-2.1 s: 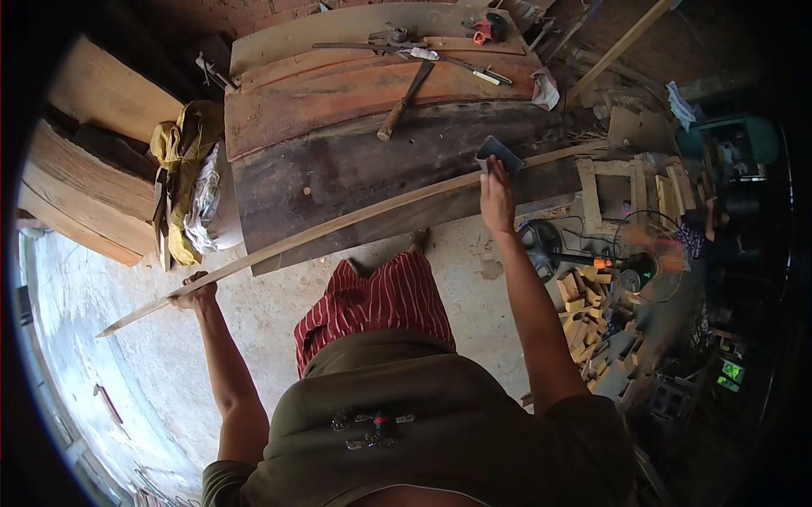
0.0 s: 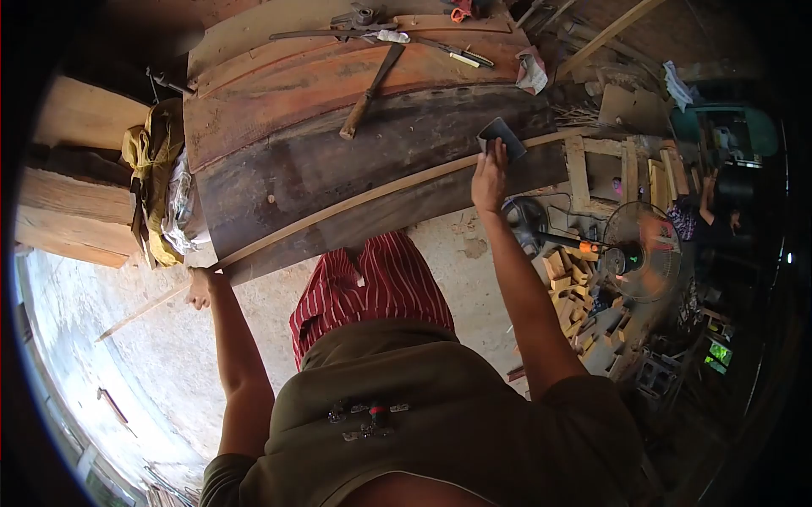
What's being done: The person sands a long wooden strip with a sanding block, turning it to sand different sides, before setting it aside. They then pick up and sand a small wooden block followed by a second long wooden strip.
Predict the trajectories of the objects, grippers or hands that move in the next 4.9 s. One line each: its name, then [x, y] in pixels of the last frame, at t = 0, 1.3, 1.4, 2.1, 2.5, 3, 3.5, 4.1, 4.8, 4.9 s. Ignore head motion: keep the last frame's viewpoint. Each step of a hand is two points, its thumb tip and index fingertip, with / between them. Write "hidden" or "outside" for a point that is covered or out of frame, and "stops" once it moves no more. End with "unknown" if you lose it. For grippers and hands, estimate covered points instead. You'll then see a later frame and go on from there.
long thin wooden strip: [343, 207] [384, 195] [384, 194] [320, 217] [284, 229] [284, 229] [284, 229] [284, 229] [311, 217] [320, 217]
dark square sanding pad: [501, 141] [582, 125] [579, 125] [508, 103] [502, 104] stops
left hand: [197, 265]/[188, 291] [229, 240]/[199, 242] [229, 241]/[200, 242] [238, 242]/[205, 240] [254, 216]/[223, 220] outside unknown
right hand: [477, 156]/[489, 142] [566, 127]/[572, 120] [562, 127]/[570, 120] [509, 125]/[516, 98] [444, 169]/[436, 149] [441, 164]/[436, 149] [434, 162]/[438, 149] [435, 163]/[432, 150] [463, 169]/[457, 159] [466, 165]/[462, 158]

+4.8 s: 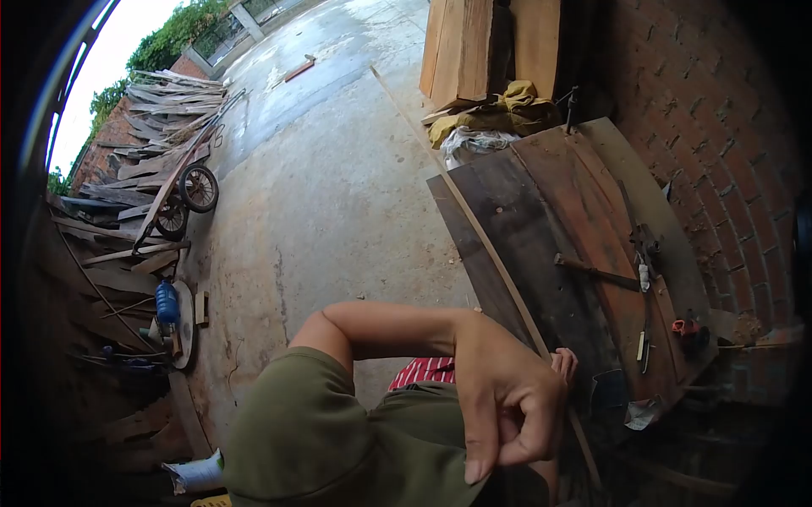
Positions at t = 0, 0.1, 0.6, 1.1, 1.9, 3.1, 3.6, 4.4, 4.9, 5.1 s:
long thin wooden strip: [488, 247] [490, 253] [504, 279] [519, 319] [518, 344] [503, 290] [483, 250] [478, 232] [481, 262] [490, 273]
dark square sanding pad: [609, 389] [609, 389] [609, 389] [609, 389] [578, 430] [605, 490] [599, 499] [610, 456] [601, 440] [608, 435]
left hand: [452, 487]/[473, 452] [459, 438]/[472, 419] [452, 283]/[455, 285] [458, 272]/[459, 271] [514, 341]/[536, 329] [499, 270]/[489, 257] [467, 207]/[438, 195] [445, 163]/[423, 162] [434, 163]/[416, 160] [435, 161]/[420, 160]
right hand: [546, 365]/[555, 355] [550, 364]/[557, 356] [559, 379]/[576, 363] [575, 428]/[602, 416] [565, 443]/[580, 432] [600, 485]/[616, 478] [598, 490]/[611, 490] [601, 449]/[607, 452] [592, 435]/[607, 434] [596, 432]/[610, 434]

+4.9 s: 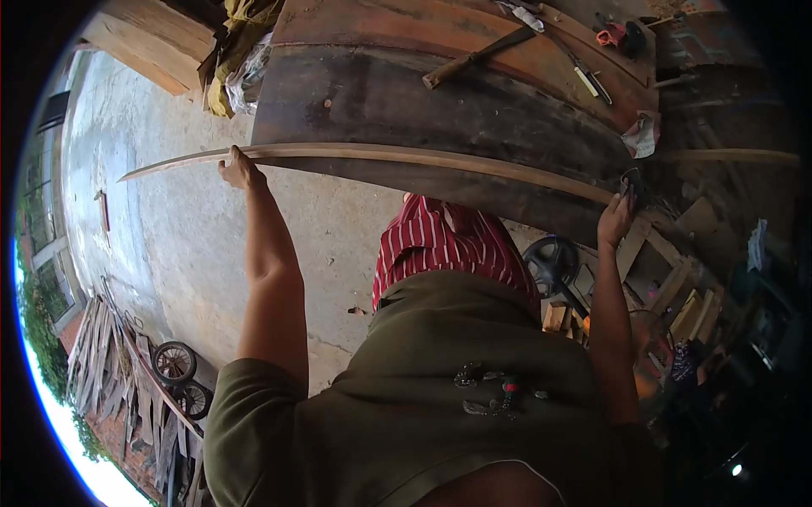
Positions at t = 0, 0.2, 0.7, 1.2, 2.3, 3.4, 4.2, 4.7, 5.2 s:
long thin wooden strip: [368, 151] [389, 149] [430, 152] [416, 151] [505, 165] [519, 166] [416, 150] [398, 150] [434, 158]
dark square sanding pad: [629, 191] [630, 182] [617, 192] [555, 171] [583, 179] [683, 223] [512, 165] [496, 161] [574, 180]
left hand: [234, 144]/[222, 161] [233, 141]/[225, 155] [366, 142]/[365, 115] [402, 151]/[408, 135] [478, 153]/[481, 140] [474, 152]/[472, 146] [360, 150]/[352, 135] [365, 151]/[356, 139] [421, 162]/[415, 154]
right hand: [618, 193]/[627, 180] [619, 188]/[630, 177] [594, 198]/[611, 184] [540, 194]/[546, 169] [575, 200]/[581, 178] [675, 224]/[678, 220] [530, 188]/[509, 172] [516, 183]/[488, 172] [576, 200]/[554, 186]

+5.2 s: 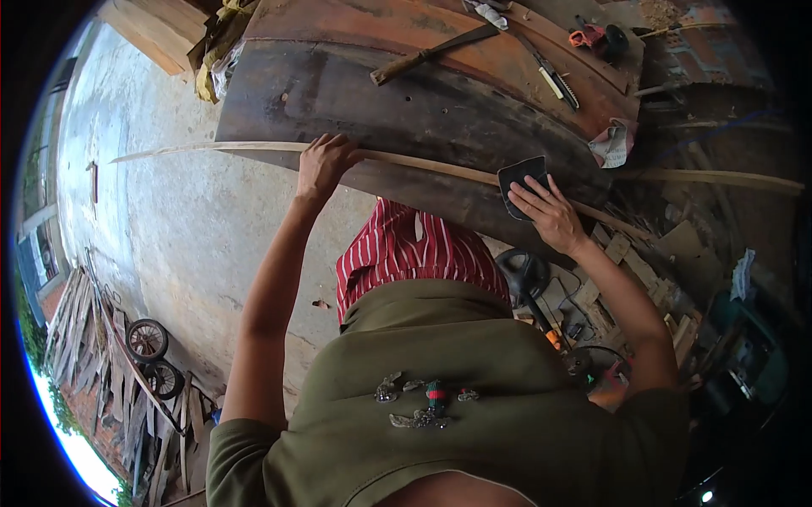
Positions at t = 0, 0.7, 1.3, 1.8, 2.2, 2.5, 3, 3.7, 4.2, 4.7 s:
long thin wooden strip: [374, 155] [394, 158] [325, 149] [281, 145] [339, 150] [338, 151] [416, 164] [486, 177] [458, 169] [321, 150]
dark square sanding pad: [524, 185] [496, 184] [512, 182] [424, 162] [279, 140] [359, 139] [518, 180] [641, 234] [641, 227] [571, 201]
left hand: [360, 158]/[356, 149] [360, 159]/[358, 150] [277, 160]/[275, 133] [234, 160]/[219, 134] [234, 160]/[219, 133] [237, 159]/[222, 131] [390, 178]/[410, 154] [449, 175]/[459, 162] [457, 136]/[445, 141] [376, 157]/[375, 148]
right hand: [525, 207]/[500, 190] [497, 207]/[483, 184] [511, 204]/[490, 184] [433, 184]/[406, 166] [283, 165]/[266, 150] [368, 168]/[349, 146] [502, 201]/[510, 176] [622, 227]/[635, 221] [623, 224]/[636, 217] [540, 208]/[554, 188]

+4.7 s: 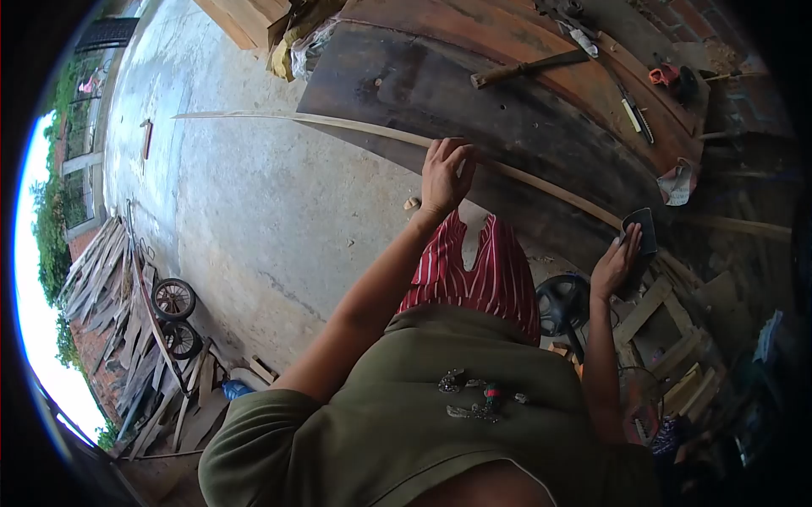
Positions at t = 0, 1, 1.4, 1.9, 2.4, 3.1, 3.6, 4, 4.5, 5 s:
long thin wooden strip: [419, 139] [317, 119] [282, 110] [238, 111] [271, 116] [290, 125] [266, 117] [275, 117] [284, 126] [336, 110]
dark square sanding pad: [639, 232] [350, 120] [294, 97] [249, 103] [193, 108] [237, 105] [226, 119] [206, 101] [215, 101] [293, 101]
left hand: [472, 157]/[473, 148] [276, 169]/[282, 166] [221, 254]/[228, 241] [188, 147]/[201, 144] [179, 116]/[190, 110] [195, 113]/[197, 107] [190, 115]/[196, 103] [194, 109]/[198, 101] [195, 108]/[198, 108] [206, 94]/[209, 85]
right hand: [611, 234]/[626, 216] [354, 143]/[336, 123] [302, 114]/[285, 103] [254, 119]/[241, 108] [193, 123]/[189, 114] [233, 123]/[230, 106] [224, 133]/[219, 122] [205, 116]/[202, 106] [208, 115]/[211, 101] [281, 109]/[293, 96]

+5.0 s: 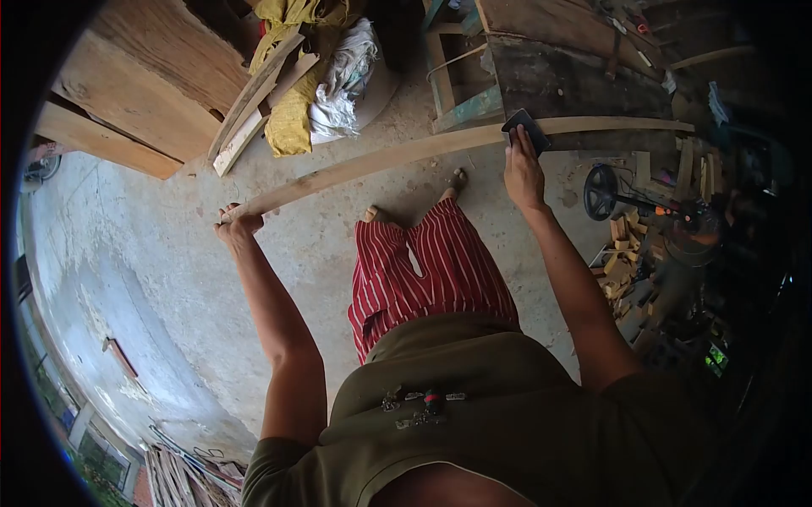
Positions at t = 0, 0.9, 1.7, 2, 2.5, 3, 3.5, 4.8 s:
long thin wooden strip: [463, 138] [535, 124] [530, 122] [554, 119] [562, 119] [540, 123] [540, 125] [530, 115]
dark square sanding pad: [524, 133] [509, 133] [624, 116] [556, 124] [560, 125] [628, 125] [617, 117] [594, 106]
left hand: [216, 228]/[218, 211] [379, 168]/[403, 135] [398, 163]/[396, 145] [439, 159]/[412, 164] [441, 139]/[412, 163] [429, 153]/[411, 139] [437, 171]/[409, 167] [426, 140]/[401, 123]
right hand: [499, 149]/[504, 129] [500, 159]/[499, 132] [604, 120]/[611, 109] [554, 141]/[562, 118] [556, 143]/[565, 117] [612, 125]/[616, 116] [604, 124]/[608, 111] [583, 121]/[585, 103]

